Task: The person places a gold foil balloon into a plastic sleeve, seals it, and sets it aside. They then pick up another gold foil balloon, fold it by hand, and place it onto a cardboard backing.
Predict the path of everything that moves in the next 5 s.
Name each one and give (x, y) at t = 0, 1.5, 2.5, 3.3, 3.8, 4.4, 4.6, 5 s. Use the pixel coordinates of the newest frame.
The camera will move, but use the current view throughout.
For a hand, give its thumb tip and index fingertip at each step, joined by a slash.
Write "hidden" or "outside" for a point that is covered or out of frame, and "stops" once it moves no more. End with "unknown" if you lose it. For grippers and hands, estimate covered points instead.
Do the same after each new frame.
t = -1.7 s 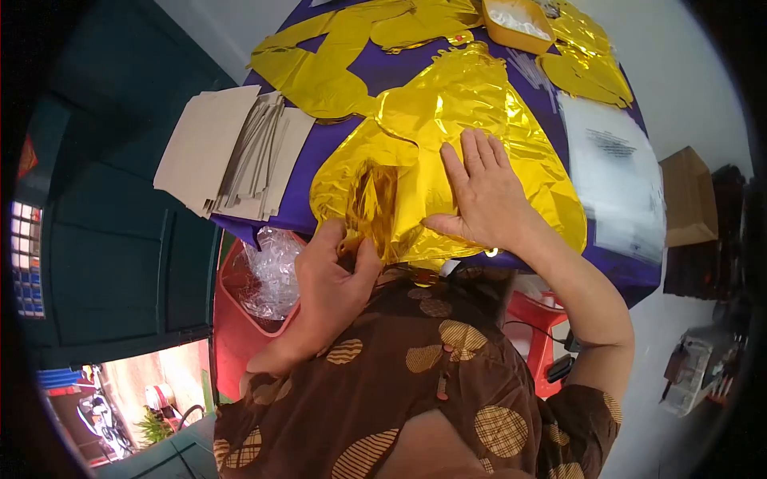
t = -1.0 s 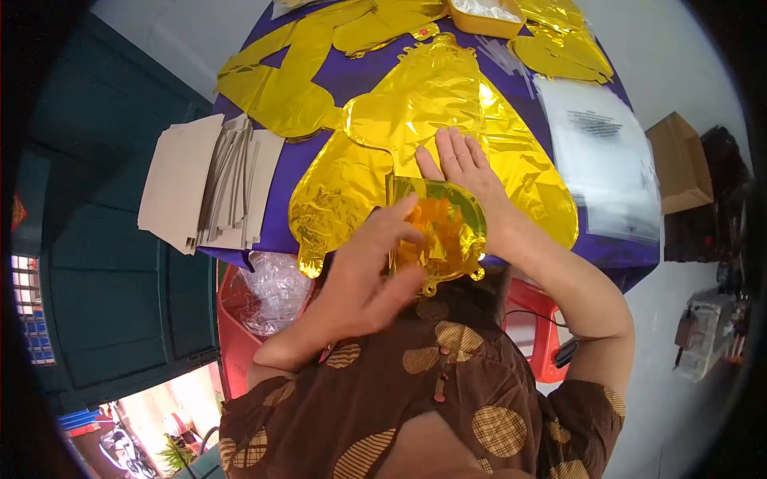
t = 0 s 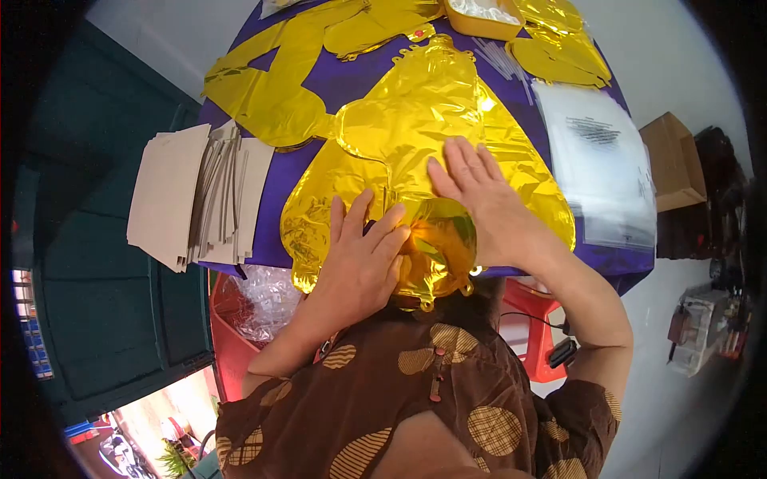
gold foil balloon: (425, 165) (421, 160) (444, 156) (451, 162) (441, 165) (447, 169) stops
left hand: (391, 260)/(404, 230) (305, 194)/(295, 183) (349, 167)/(335, 170) (420, 154)/(418, 109) (426, 175)/(424, 119) (426, 201)/(425, 121) (427, 206)/(426, 122) (428, 201)/(428, 115)
right hand: (456, 225)/(441, 161) (409, 233)/(414, 160) (408, 228)/(416, 158) (447, 241)/(428, 174) (437, 235)/(435, 156) (552, 219)/(571, 215) (555, 235)/(579, 235) (558, 230)/(578, 234)

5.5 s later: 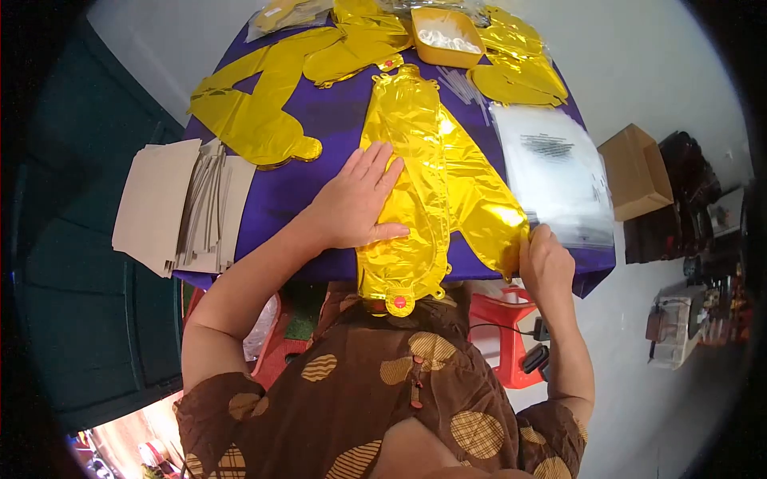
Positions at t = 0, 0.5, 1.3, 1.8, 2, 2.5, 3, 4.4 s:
right hand: (524, 238)/(538, 243) (525, 242)/(540, 246) (502, 193)/(507, 186) (502, 176)/(505, 174) (508, 180)/(504, 188) (481, 156)/(490, 171) (455, 167)/(481, 158) (435, 190)/(441, 140)

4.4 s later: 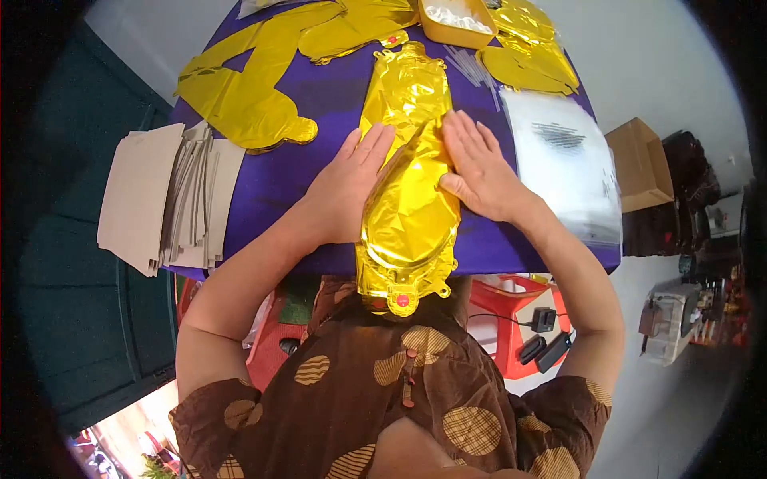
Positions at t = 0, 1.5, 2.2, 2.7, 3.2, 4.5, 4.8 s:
gold foil balloon: (410, 177) (405, 175) (402, 178) (403, 178) (403, 180) (401, 164) (405, 184)
left hand: (397, 215)/(395, 139) (394, 218)/(391, 133) (370, 179)/(389, 123) (352, 161)/(377, 142) (330, 209)/(367, 192) (346, 208)/(363, 187) (346, 214)/(364, 199)
right hand: (442, 179)/(449, 124) (414, 194)/(437, 135) (406, 204)/(421, 139) (404, 209)/(420, 140) (407, 207)/(419, 142) (430, 215)/(412, 204) (459, 255)/(444, 228)

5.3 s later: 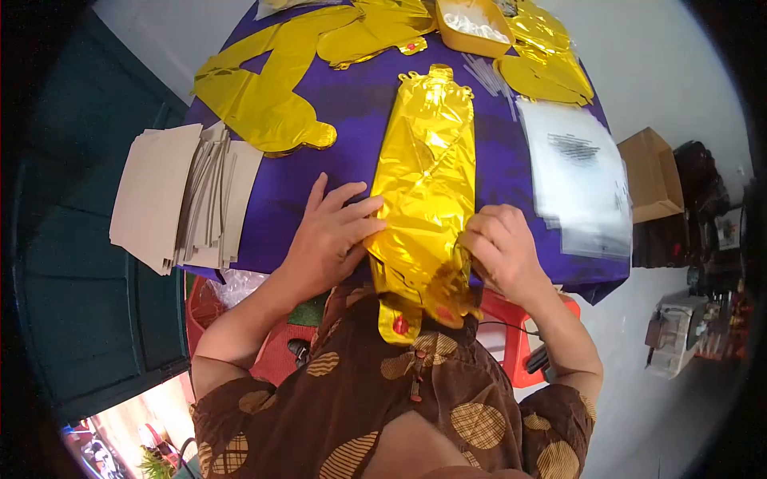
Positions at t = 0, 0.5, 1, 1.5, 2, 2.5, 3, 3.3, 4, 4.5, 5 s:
gold foil balloon: (424, 198) (423, 171) (424, 152) (424, 151) (422, 158) (438, 225) (433, 274) (426, 291) (414, 299) stops
left hand: (363, 241)/(384, 222) (366, 228)/(370, 222) (371, 202)/(366, 191) (403, 209)/(403, 161) (428, 231)/(415, 167) (432, 308)/(428, 245) (343, 307)/(354, 304) (388, 299)/(402, 293) (375, 300)/(389, 288) (374, 302)/(389, 293) (376, 305)/(391, 295)
right hand: (473, 252)/(471, 238) (471, 254)/(470, 236) (470, 217)/(475, 202) (466, 213)/(474, 187) (479, 223)/(489, 211) (463, 299)/(449, 304) (453, 332)/(442, 340) (446, 346)/(437, 355) (446, 313)/(437, 316) (452, 304)/(433, 295) (446, 313)/(434, 290)

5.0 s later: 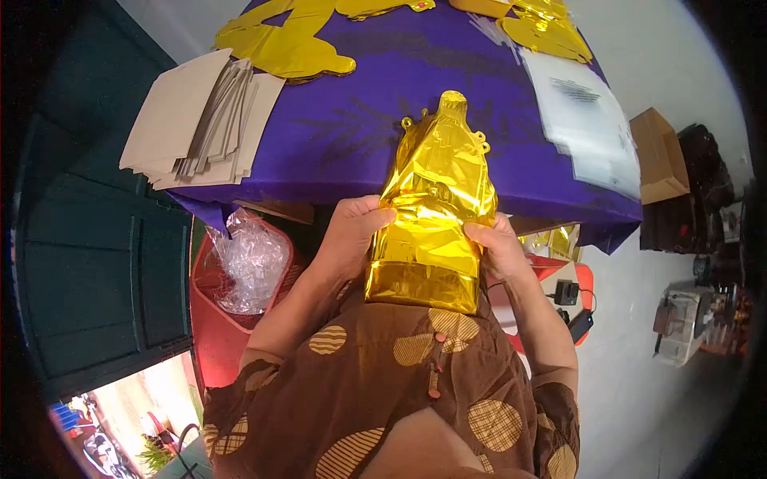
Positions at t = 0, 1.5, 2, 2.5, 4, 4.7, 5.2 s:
gold foil balloon: (431, 213) (426, 255) (424, 253) (424, 252) (440, 216) (436, 194) (440, 176)
left hand: (394, 214)/(408, 207) (388, 210)/(398, 210) (385, 206)/(396, 207) (389, 212)/(399, 208) (414, 205)/(429, 192) (410, 184)/(424, 171) (420, 170)/(432, 157)
right hand: (466, 231)/(452, 211) (496, 207)/(462, 209) (488, 208)/(463, 206) (463, 216)/(455, 218) (496, 181)/(481, 180) (511, 166)/(512, 143) (466, 229)/(462, 206)

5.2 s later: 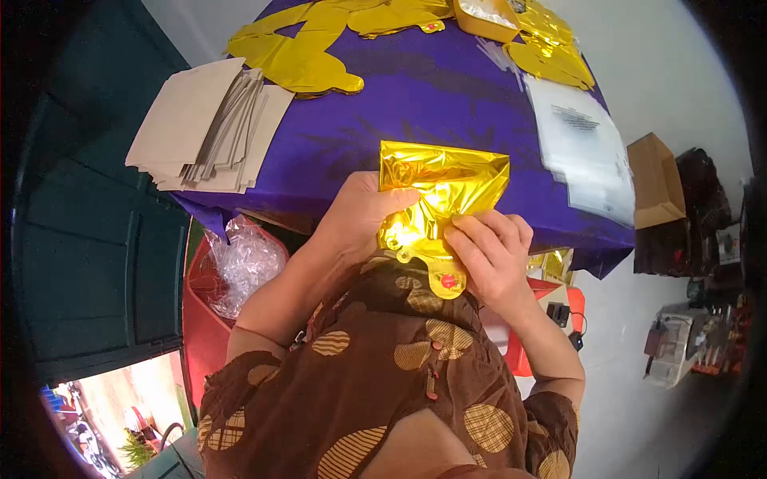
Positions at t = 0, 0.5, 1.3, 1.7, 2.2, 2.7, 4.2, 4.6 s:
gold foil balloon: (439, 201) (439, 201) (437, 203) (431, 198) (424, 213) (416, 204) (578, 157) (578, 159)
cardboard backing sheet: (182, 115) (182, 115) (182, 115) (182, 115) (182, 115) (182, 115) (416, 120) (442, 143)
left hand: (420, 195)/(432, 182) (423, 199)/(436, 188) (421, 201)/(433, 193) (414, 196)/(425, 188) (402, 208)/(407, 191) (382, 221)/(385, 199) (431, 191)/(419, 162) (459, 193)/(485, 124)
right hand: (460, 252)/(457, 231) (465, 227)/(472, 216) (458, 228)/(457, 208) (452, 244)/(451, 206) (444, 252)/(437, 214) (448, 242)/(438, 208) (592, 179)/(583, 165) (593, 183)/(584, 165)

